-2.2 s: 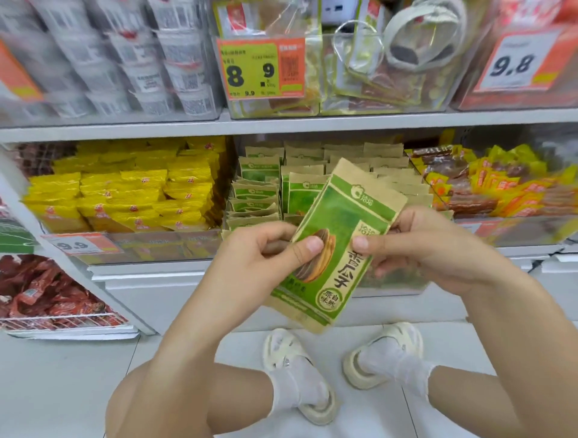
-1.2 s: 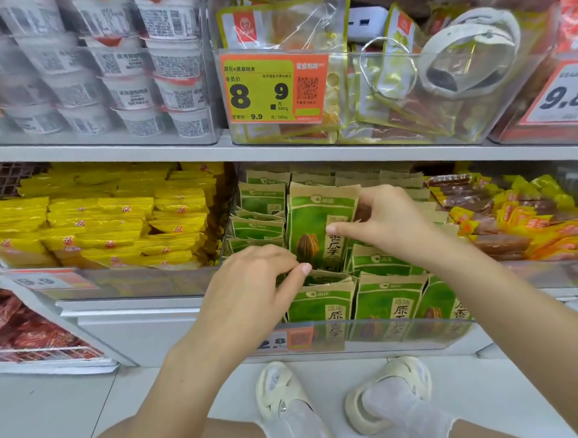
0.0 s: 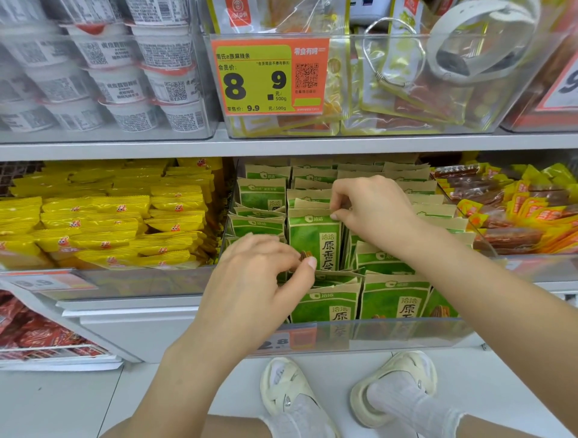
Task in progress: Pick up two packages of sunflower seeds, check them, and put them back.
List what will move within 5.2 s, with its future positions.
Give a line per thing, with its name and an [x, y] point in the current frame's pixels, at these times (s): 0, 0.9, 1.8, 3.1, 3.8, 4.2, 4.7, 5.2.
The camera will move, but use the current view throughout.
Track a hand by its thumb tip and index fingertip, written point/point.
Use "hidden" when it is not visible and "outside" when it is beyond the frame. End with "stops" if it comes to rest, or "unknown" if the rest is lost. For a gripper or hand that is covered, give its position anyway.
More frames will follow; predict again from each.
green sunflower seed packet: [314, 240] [316, 233] [324, 242] hidden [348, 313] stops
green sunflower seed packet: [332, 275] [327, 266] [326, 273] [365, 233] [405, 387] [403, 408] [390, 386] [389, 431]
left hand: [311, 255]/[305, 275] [315, 265]/[308, 264] [316, 246]/[305, 207] [314, 238]/[307, 210] [411, 419]/[395, 361] [368, 414]/[395, 390] [400, 428]/[362, 392] outside/[368, 389]
right hand: [329, 210]/[329, 208] [338, 200]/[322, 199] [334, 247]/[360, 257] [402, 166]/[396, 191] [452, 431]/[411, 385] outside/[406, 397] outside/[399, 382] [397, 415]/[387, 385]

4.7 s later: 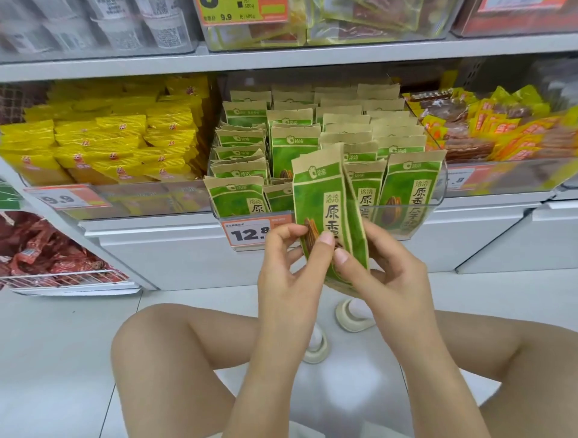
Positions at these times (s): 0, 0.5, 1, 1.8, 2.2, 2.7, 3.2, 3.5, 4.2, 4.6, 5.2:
green sunflower seed packet: [331, 219] [329, 248] [332, 248] [292, 215] [299, 222] [299, 223] [323, 248] [338, 256] [321, 261] [322, 272] [328, 279]
left hand: [333, 238]/[314, 232] [332, 245]/[321, 235] [331, 244]/[329, 232] [307, 236]/[282, 220] [302, 244]/[288, 226] [299, 236]/[299, 223] [309, 250]/[321, 237] [334, 247]/[310, 212] [309, 224]/[309, 228] [308, 222]/[309, 239] [332, 237]/[322, 244]
right hand: [327, 253]/[336, 214] [328, 223]/[331, 222] [339, 204]/[333, 219] [326, 277]/[323, 261] [333, 272]/[322, 266] [322, 267]/[332, 266] [352, 227]/[342, 220] [367, 234]/[354, 228] [343, 243]/[334, 230] [344, 242]/[329, 243] [330, 243]/[337, 253]

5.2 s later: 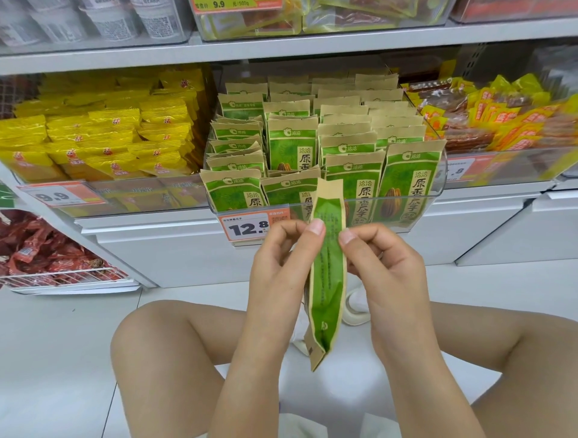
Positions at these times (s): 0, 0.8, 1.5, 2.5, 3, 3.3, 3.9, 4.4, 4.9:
green sunflower seed packet: [327, 271] [276, 206] [278, 221] [348, 19] [297, 99] [286, 115] [288, 140] [299, 129] hidden
green sunflower seed packet: hidden hidden hidden hidden [295, 172] [295, 172] [295, 172] [300, 162] [284, 127]
left hand: [330, 228]/[321, 236] [299, 238]/[280, 212] [280, 234]/[308, 216] [262, 108]/[265, 97] [271, 166]/[275, 180] [271, 165]/[275, 181] [293, 156]/[291, 156] [292, 137]/[295, 145] [265, 93]/[265, 107]
right hand: [328, 234]/[336, 245] [307, 268]/[319, 264] [298, 273]/[298, 246] [368, 55]/[367, 43] [311, 107]/[306, 101] [301, 116]/[308, 116] [294, 125]/[295, 123] [296, 127]/[297, 128] [302, 78]/[294, 102]

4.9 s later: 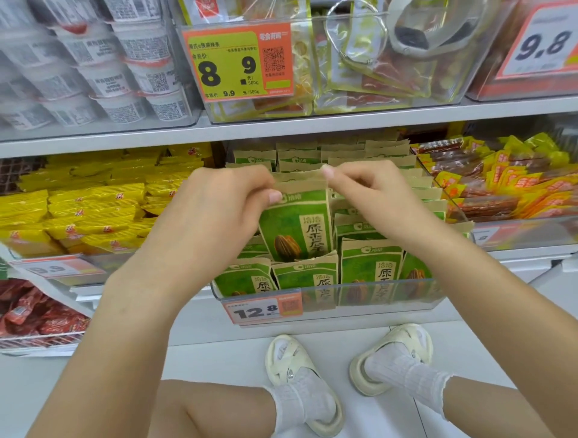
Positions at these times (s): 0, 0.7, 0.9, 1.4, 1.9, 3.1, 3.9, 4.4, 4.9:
green sunflower seed packet: [297, 221] [382, 204] [366, 309] [356, 386] [358, 424] [321, 331] [303, 341] [366, 393] [352, 416]
left hand: [276, 186]/[276, 197] [283, 190]/[288, 183] [342, 311]/[351, 282] [337, 365]/[317, 370] [370, 421]/[342, 371] [344, 398]/[314, 333] [304, 355]/[321, 335] [332, 361]/[329, 347] [356, 374]/[334, 359]
right hand: [316, 169]/[307, 192] [386, 197]/[391, 180] [379, 283]/[375, 264] [383, 373]/[371, 341] [375, 359]/[356, 375] outside/[344, 411] [329, 412]/[353, 365] [397, 349]/[375, 363] [376, 366]/[362, 399]

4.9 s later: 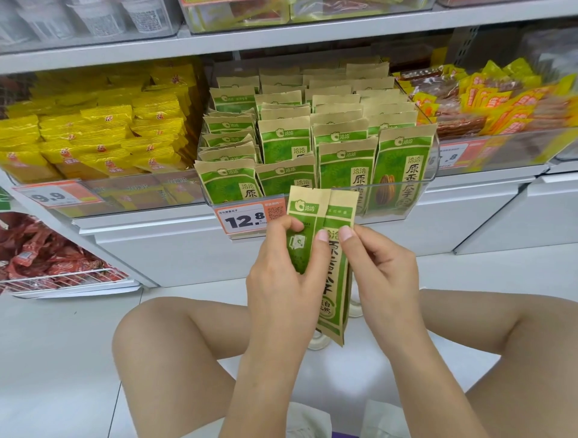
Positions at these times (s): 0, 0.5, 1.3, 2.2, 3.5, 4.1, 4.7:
green sunflower seed packet: [322, 262] [319, 263] [309, 264] [338, 240] [264, 216] [279, 107] [282, 125]
left hand: [325, 233]/[308, 227] [305, 231]/[312, 236] [311, 231]/[300, 228] [361, 265]/[334, 219] [299, 222]/[295, 206] [270, 104]/[266, 89] [272, 124]/[260, 117]
right hand: [342, 229]/[329, 247] [336, 230]/[317, 243] [319, 252]/[317, 248] [357, 220]/[357, 234] [297, 287]/[298, 283] [294, 116]/[305, 72] [294, 126]/[297, 100]

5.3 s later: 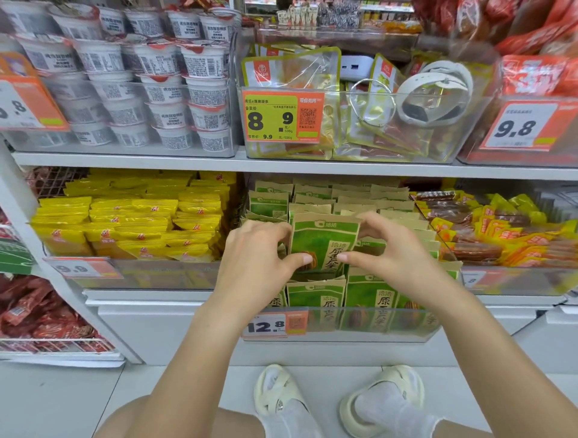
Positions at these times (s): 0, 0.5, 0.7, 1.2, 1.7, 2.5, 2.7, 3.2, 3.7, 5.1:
green sunflower seed packet: [322, 245] [317, 253] [317, 252] [317, 246] [318, 257] [320, 283] stops
green sunflower seed packet: [317, 303] [317, 303] [324, 304] [322, 287] [335, 245] [338, 400] [342, 402] [355, 397] [352, 417] [319, 392]
left hand: [313, 246]/[300, 228] [331, 281]/[322, 263] [318, 278]/[316, 270] [308, 264]/[310, 265] [314, 200]/[316, 201] [311, 369]/[317, 349] [315, 374]/[324, 355] [334, 385]/[315, 347] [374, 415]/[343, 389] [318, 391]/[315, 383]
right hand: [334, 257]/[339, 231] [326, 249]/[328, 249] [324, 244]/[322, 246] [325, 242]/[322, 244] [330, 261]/[329, 238] [371, 396]/[335, 388] [375, 401]/[340, 389] [382, 390]/[355, 383] [370, 410]/[359, 401] outside

